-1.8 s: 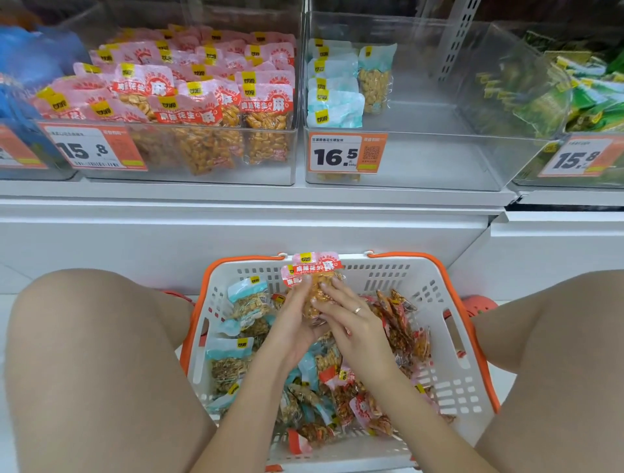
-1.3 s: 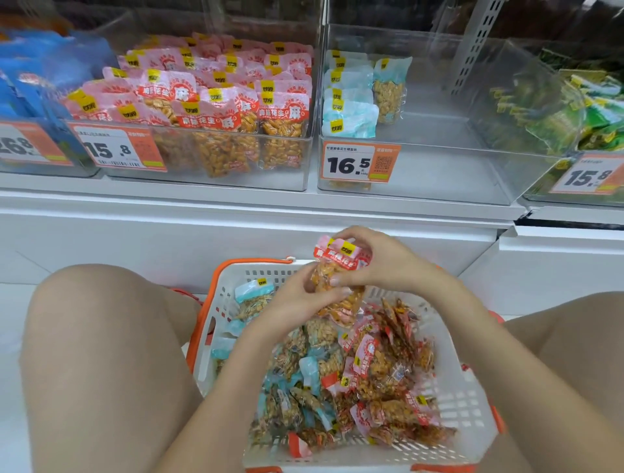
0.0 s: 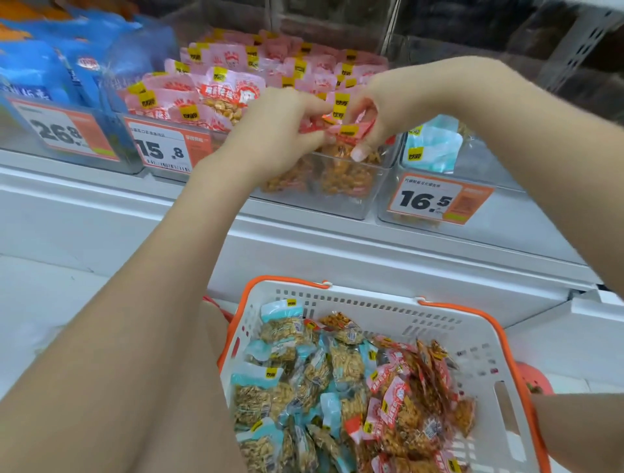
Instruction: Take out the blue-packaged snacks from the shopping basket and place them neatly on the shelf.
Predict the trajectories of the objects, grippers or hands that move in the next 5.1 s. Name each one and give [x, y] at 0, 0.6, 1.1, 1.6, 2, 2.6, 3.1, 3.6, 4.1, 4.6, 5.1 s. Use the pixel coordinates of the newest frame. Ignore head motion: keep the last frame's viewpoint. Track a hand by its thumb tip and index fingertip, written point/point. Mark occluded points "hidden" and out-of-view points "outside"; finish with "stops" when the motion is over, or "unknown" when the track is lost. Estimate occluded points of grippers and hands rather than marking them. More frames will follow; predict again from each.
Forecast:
pink peanut packets: [347, 159] [347, 169] stops
blue-topped peanut packet: hidden hidden [352, 365] [352, 365] [347, 357] [364, 359] [427, 313] [462, 277] [488, 267] [467, 290] [444, 284]
blue-topped peanut packet: hidden hidden hidden hidden [343, 400] [345, 399] [355, 321] [368, 267] [429, 280] [393, 268] [380, 260]
left hand: [332, 130]/[331, 105] [342, 125]/[337, 116] [351, 297]/[359, 293] [313, 398]/[315, 375] [343, 404]/[328, 384] [344, 398]/[339, 381] [359, 305]/[370, 309] [369, 242]/[392, 229] [453, 334]/[455, 296] [437, 280]/[395, 274] [410, 252]/[366, 285]
right hand: [343, 165]/[339, 128] [354, 159]/[351, 125] [397, 305]/[394, 297] [370, 394]/[370, 360] [349, 379]/[343, 339] [353, 373]/[361, 339] [421, 299]/[439, 295] [450, 285]/[454, 256] [486, 276]/[469, 262] [443, 309]/[440, 285] [442, 299]/[430, 287]

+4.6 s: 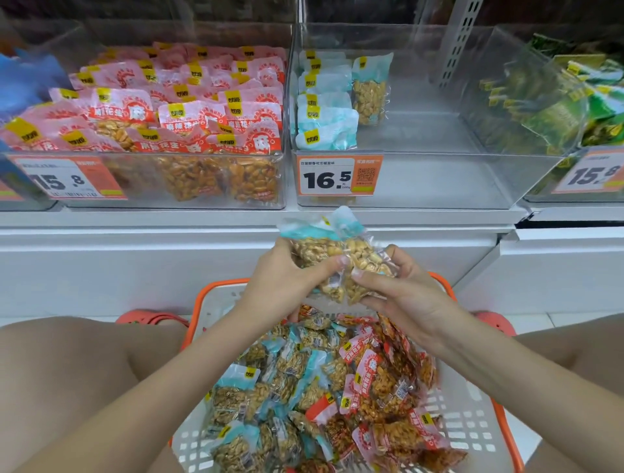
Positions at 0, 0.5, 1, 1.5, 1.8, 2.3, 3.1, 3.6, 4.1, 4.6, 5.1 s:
blue-topped peanut packet: [351, 256] [335, 254] [335, 258] [340, 249] [345, 232] [332, 236] [359, 254] [382, 196] [405, 94] [377, 108] [375, 109]
blue-topped peanut packet: [307, 249] [295, 244] [298, 263] [309, 245] [304, 251] [316, 254] [335, 263] [372, 205] [401, 101] [375, 114] [374, 112]
left hand: [346, 251]/[313, 255] [318, 230]/[288, 270] [290, 229]/[306, 255] [339, 256]/[338, 253] [301, 234]/[314, 233] [335, 237]/[343, 230] [365, 280]/[354, 235] [367, 230]/[342, 181] [325, 179]/[315, 138] [323, 189]/[321, 145] [320, 193]/[320, 146]
right hand: [352, 277]/[356, 256] [353, 268]/[348, 259] [343, 275]/[352, 262] [345, 267]/[360, 264] [364, 245]/[370, 249] [348, 255]/[353, 262] [345, 276]/[349, 218] [367, 205]/[367, 178] [384, 93]/[389, 94] [367, 114]/[374, 101] [362, 133]/[387, 98]

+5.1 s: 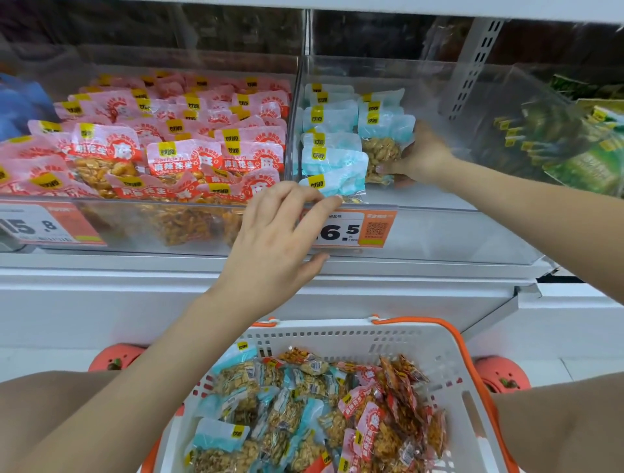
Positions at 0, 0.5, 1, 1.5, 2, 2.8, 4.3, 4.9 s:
blue-topped peanut packet: [382, 149] [383, 147] [386, 165] hidden hidden hidden hidden hidden
blue-topped peanut packet: hidden hidden hidden [306, 441] [293, 432] [272, 416] [323, 333] [345, 347]
blue-topped peanut packet: hidden hidden hidden hidden [309, 381] [303, 373] [335, 339] [349, 355]
left hand: [324, 248]/[325, 195] [306, 250]/[319, 207] [320, 354]/[323, 328] [298, 461]/[286, 457] [276, 415]/[274, 424] [258, 395]/[277, 405] [345, 330]/[336, 321] [356, 367]/[346, 317]
right hand: [370, 171]/[397, 134] [376, 166]/[408, 135] [385, 308]/[401, 286] [319, 444]/[318, 403] [313, 388]/[317, 367] [290, 388]/[301, 380] [339, 369]/[339, 349] [347, 356]/[335, 306]

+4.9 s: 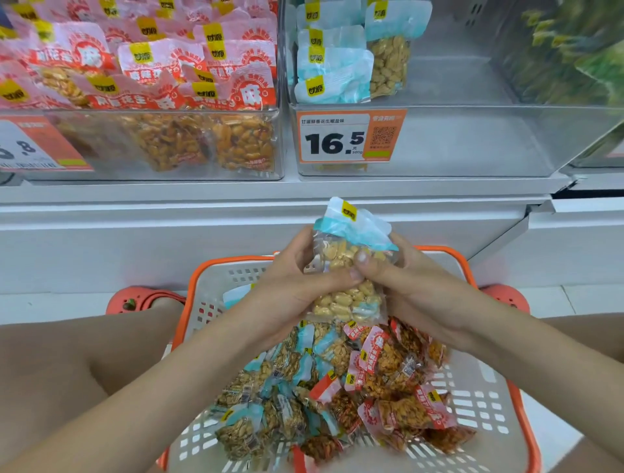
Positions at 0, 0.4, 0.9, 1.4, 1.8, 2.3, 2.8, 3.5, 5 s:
blue-topped peanut packet: [351, 261] [362, 261] outside [396, 67] [401, 75] [400, 69] stops
blue-topped peanut packet: [355, 268] [364, 266] [493, 9] [399, 73] [403, 80] [401, 73] [401, 71] [401, 72] [403, 63]
left hand: [362, 278]/[351, 234] [385, 296]/[360, 233] [348, 170]/[335, 142] [357, 182]/[346, 141] [366, 191]/[358, 157] [363, 196]/[354, 157] [363, 200]/[355, 160] [362, 207]/[354, 165] [290, 353]/[298, 330]
right hand: [354, 259]/[340, 227] [348, 273]/[348, 230] outside [380, 74]/[397, 32] [382, 94]/[391, 65] [385, 83]/[415, 50] [396, 70]/[422, 24] [397, 83]/[419, 37] [345, 352]/[332, 329]

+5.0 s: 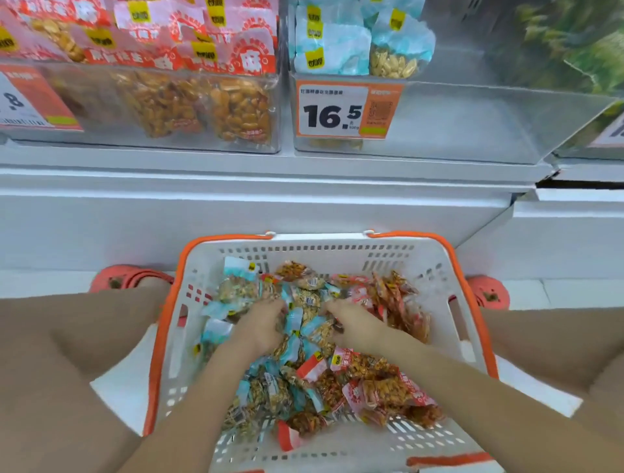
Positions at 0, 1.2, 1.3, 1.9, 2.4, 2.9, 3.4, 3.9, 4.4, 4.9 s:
blue-topped peanut packet: [320, 334] [337, 292] [348, 281] [378, 229] [386, 203] [365, 188] [312, 201] [326, 201] [354, 208] [359, 203]
blue-topped peanut packet: [291, 317] [298, 261] [296, 237] [299, 227] [294, 227] [288, 204] [354, 221] [357, 215] [373, 212] [368, 210]
left hand: [279, 332]/[287, 311] [311, 286]/[304, 275] [309, 260]/[309, 252] [315, 235]/[322, 229] [315, 233]/[326, 228] [304, 214]/[322, 207] [351, 215]/[306, 191] [355, 209]/[326, 185] [377, 236]/[351, 181] [368, 243]/[348, 158]
right hand: [332, 332]/[320, 311] [334, 285]/[342, 267] [349, 262]/[363, 250] [382, 198]/[393, 194] [392, 183]/[401, 185] [379, 195]/[375, 175] [343, 246]/[332, 209] [353, 241]/[338, 197] [341, 219]/[335, 196] [364, 218]/[339, 198]

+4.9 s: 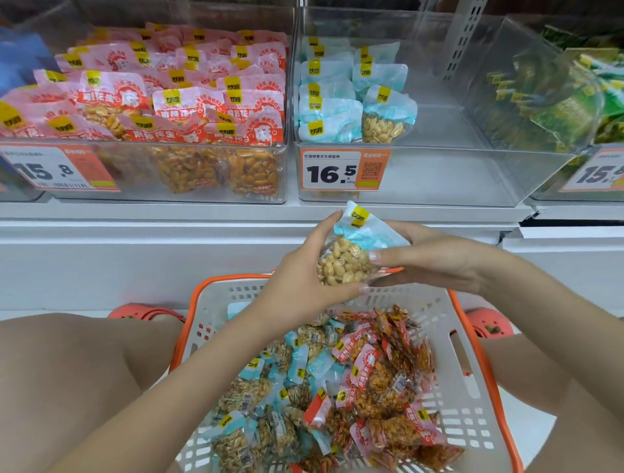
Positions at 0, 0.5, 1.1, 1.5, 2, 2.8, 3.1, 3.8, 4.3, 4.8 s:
blue-topped peanut packet: [357, 248] [354, 252] [423, 154] [427, 84] [389, 143] [392, 170] stops
blue-topped peanut packet: [365, 254] [361, 259] [429, 160] [432, 91] [390, 147] [397, 152] [397, 152] hidden hidden hidden
blue-topped snack packet: hidden hidden hidden hidden hidden [312, 319] [312, 319] [269, 329] [276, 341] [294, 341]
left hand: [366, 283]/[345, 209] [358, 294]/[341, 235] [370, 235]/[328, 167] [336, 218]/[317, 163] [340, 222]/[325, 166] [330, 272]/[328, 236] [279, 346]/[280, 323] [237, 343]/[237, 315] [262, 355]/[255, 321] [260, 350]/[227, 321]
right hand: [361, 263]/[339, 243] [353, 285]/[338, 226] [408, 178]/[430, 129] [417, 107]/[427, 58] [383, 152]/[378, 92] [355, 237]/[354, 222] [321, 329]/[319, 310] [278, 353]/[283, 323] [293, 360]/[290, 329] [282, 345]/[308, 331]

